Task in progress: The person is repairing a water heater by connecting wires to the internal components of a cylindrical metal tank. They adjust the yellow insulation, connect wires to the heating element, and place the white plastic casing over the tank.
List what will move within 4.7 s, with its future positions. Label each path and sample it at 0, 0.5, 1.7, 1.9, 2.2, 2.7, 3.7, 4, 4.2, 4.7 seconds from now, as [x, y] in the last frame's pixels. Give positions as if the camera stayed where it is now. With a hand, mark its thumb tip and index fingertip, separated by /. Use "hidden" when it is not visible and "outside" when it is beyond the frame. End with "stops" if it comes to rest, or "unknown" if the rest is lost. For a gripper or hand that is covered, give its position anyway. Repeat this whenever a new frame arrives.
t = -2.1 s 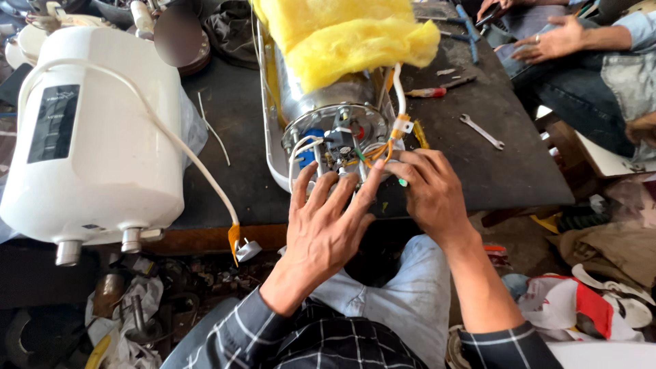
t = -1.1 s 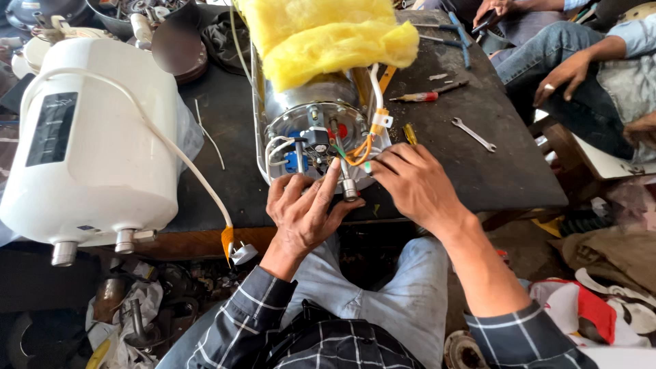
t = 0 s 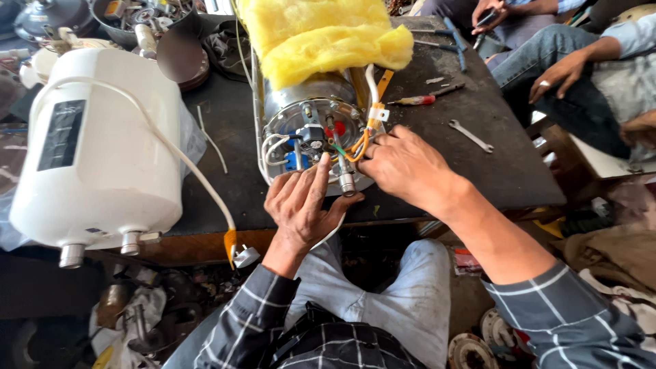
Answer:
open water heater tank with yellow insulation: [312, 82] [314, 84] [326, 85] [330, 85] [336, 90] [337, 92] [329, 87] [329, 87] [329, 87] [333, 92]
left hand: [360, 192]/[325, 152] [362, 199]/[310, 138] [302, 147]/[283, 101] [320, 126]/[309, 81] [340, 113]/[343, 66] [355, 103]/[358, 60] [390, 101]/[400, 53] [386, 93]/[397, 56] [384, 100]/[393, 62] [380, 116]/[371, 52]
right hand: [374, 167]/[369, 169] [355, 173]/[356, 161] [351, 199]/[371, 173] [358, 201]/[373, 174] [368, 194]/[385, 174] [370, 200]/[386, 175] [407, 164]/[417, 161] [370, 204]/[376, 184] [366, 197]/[367, 180] [375, 206]/[385, 182]

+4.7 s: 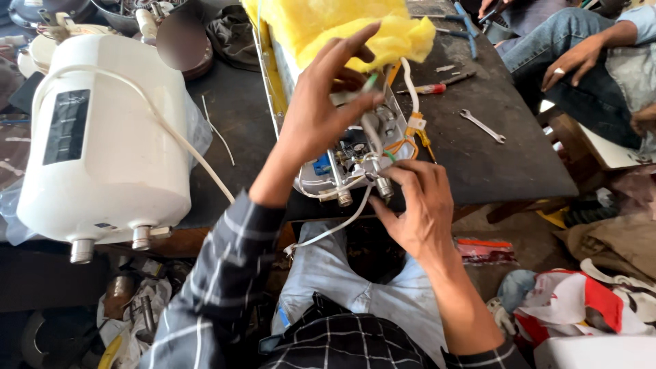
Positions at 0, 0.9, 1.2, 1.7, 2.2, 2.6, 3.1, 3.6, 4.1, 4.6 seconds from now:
open water heater tank with yellow insulation: [330, 74] [335, 75] [337, 69] [333, 74] [335, 77] [338, 79] [334, 80] [332, 83] [336, 86] [335, 92]
white wires with red and green indicator lights: [330, 192] [330, 192] [330, 192] [359, 171] [367, 160] [367, 156] [366, 157] [358, 150] [364, 123] [370, 128]
left hand: [380, 100]/[371, 29] [367, 197]/[313, 130] [370, 195]/[315, 130] [364, 193]/[341, 147] [363, 207]/[348, 140] [359, 200]/[331, 142] [357, 168]/[316, 102] [358, 163]/[307, 87] [371, 172]/[309, 85] [382, 150]/[368, 86]
right hand: [374, 195]/[385, 170] [374, 182]/[392, 165] [375, 186]/[398, 169] [375, 179]/[384, 157] [384, 150]/[393, 140] [394, 134]/[398, 126] [393, 121]/[389, 117] [397, 113]/[390, 113] [399, 73]/[401, 69] [396, 87]/[402, 65]

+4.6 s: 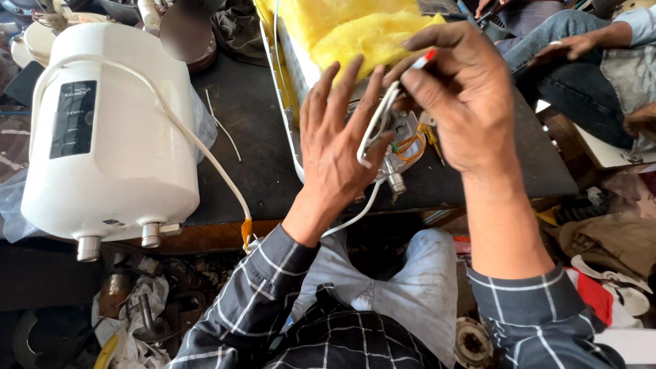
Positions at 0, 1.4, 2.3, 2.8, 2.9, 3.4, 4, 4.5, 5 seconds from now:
open water heater tank with yellow insulation: [340, 78] [343, 66] [338, 64] [338, 65] [337, 65] [337, 69] [341, 68] [342, 63] [344, 61]
white wires with red and green indicator lights: [379, 113] [377, 109] [364, 114] [364, 116] [364, 116] [361, 117] [344, 108] [328, 101] [337, 112]
left hand: [386, 140]/[375, 72] [358, 146]/[356, 66] [343, 147]/[339, 62] [342, 149]/[337, 61] [341, 147]/[334, 61] [348, 150]/[331, 58] [342, 138]/[334, 56] [328, 136]/[326, 57] [339, 133]/[331, 73]
right hand: [406, 72]/[413, 49] [406, 128]/[410, 107] [429, 135]/[410, 106] [377, 120]/[389, 94] [374, 124]/[385, 96] [368, 122]/[382, 97] [391, 144]/[401, 129] [380, 146]/[385, 129] [402, 142]/[404, 123]

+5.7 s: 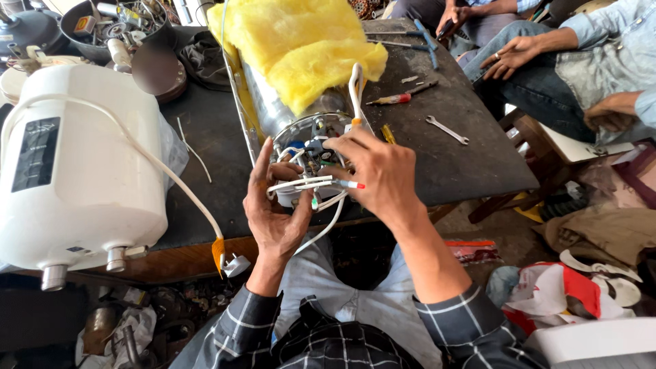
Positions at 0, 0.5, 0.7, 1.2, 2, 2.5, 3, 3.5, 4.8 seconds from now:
open water heater tank with yellow insulation: [301, 90] [303, 94] [307, 91] [316, 91] [319, 84] [319, 84] [319, 84] [319, 84] [323, 93]
white wires with red and green indicator lights: [308, 184] [314, 194] [322, 203] [361, 203] stops
left hand: [307, 188]/[269, 139] [312, 197]/[274, 141] [317, 198]/[297, 131] [383, 139]/[416, 78] [393, 96]/[410, 58] [393, 93]/[408, 70] [391, 91]/[404, 74] [361, 117]/[373, 58] [353, 146]/[355, 74]
right hand: [324, 170]/[329, 143] [352, 144]/[366, 130] [368, 141]/[368, 123] [397, 143]/[395, 129] [394, 145]/[384, 136] [390, 150]/[404, 126] [389, 164]/[385, 149] [374, 156]/[382, 141] [389, 137]/[381, 124]

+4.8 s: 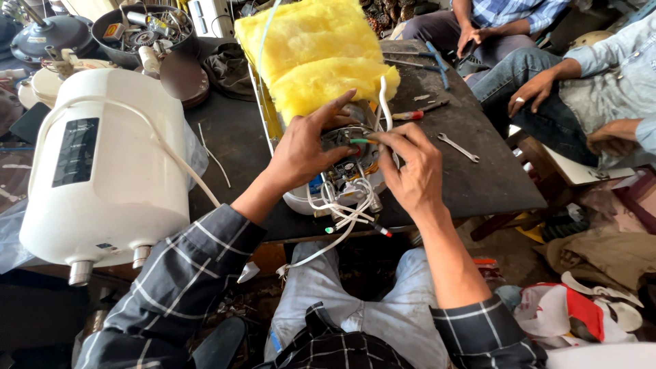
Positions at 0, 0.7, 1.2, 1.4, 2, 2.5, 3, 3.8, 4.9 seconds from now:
open water heater tank with yellow insulation: [322, 103] [323, 105] [323, 104] [323, 103] [323, 104] [324, 105] [326, 133] [316, 116] [318, 109]
white power cord with plug: [325, 248] [325, 248] [325, 248] [325, 248] [325, 248] [325, 248] [325, 248] [325, 248] [436, 279]
left hand: [348, 153]/[352, 86] [349, 149]/[350, 81] [351, 151]/[350, 81] [352, 150]/[349, 80] [347, 145]/[353, 80] [345, 146]/[352, 82] [352, 195]/[360, 137] [376, 144]/[386, 92] [389, 145]/[395, 94]
right hand: [384, 146]/[376, 133] [368, 143]/[372, 133] [369, 146]/[373, 134] [367, 139]/[374, 130] [364, 141]/[372, 135] [367, 137]/[373, 129] [390, 259]/[406, 231] [422, 180]/[430, 157] [420, 306]/[410, 296]

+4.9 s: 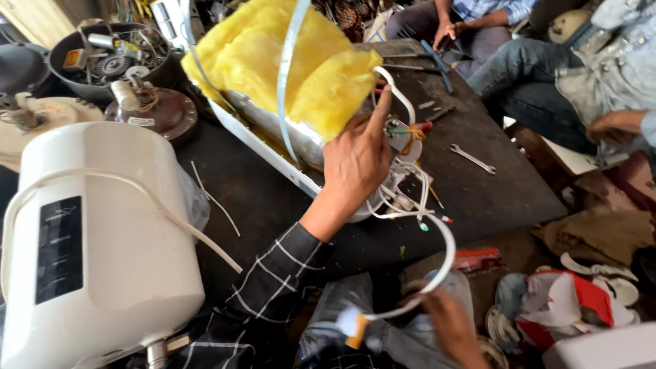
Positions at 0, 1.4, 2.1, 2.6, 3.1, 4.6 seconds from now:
open water heater tank with yellow insulation: [299, 108] [305, 99] [307, 106] [307, 106] [307, 106] [278, 86]
white power cord with plug: [439, 277] [460, 176] [458, 180] [480, 172] stops
left hand: [380, 141]/[383, 86] [371, 132]/[377, 81] [350, 155]/[359, 131] [355, 163]/[357, 140] [325, 134]/[329, 104] [334, 176]/[286, 120]
right hand: [422, 300]/[411, 290] [490, 158]/[493, 144] [497, 174]/[496, 165] [477, 211]/[477, 198] [452, 288]/[448, 278] [361, 159]/[368, 141]

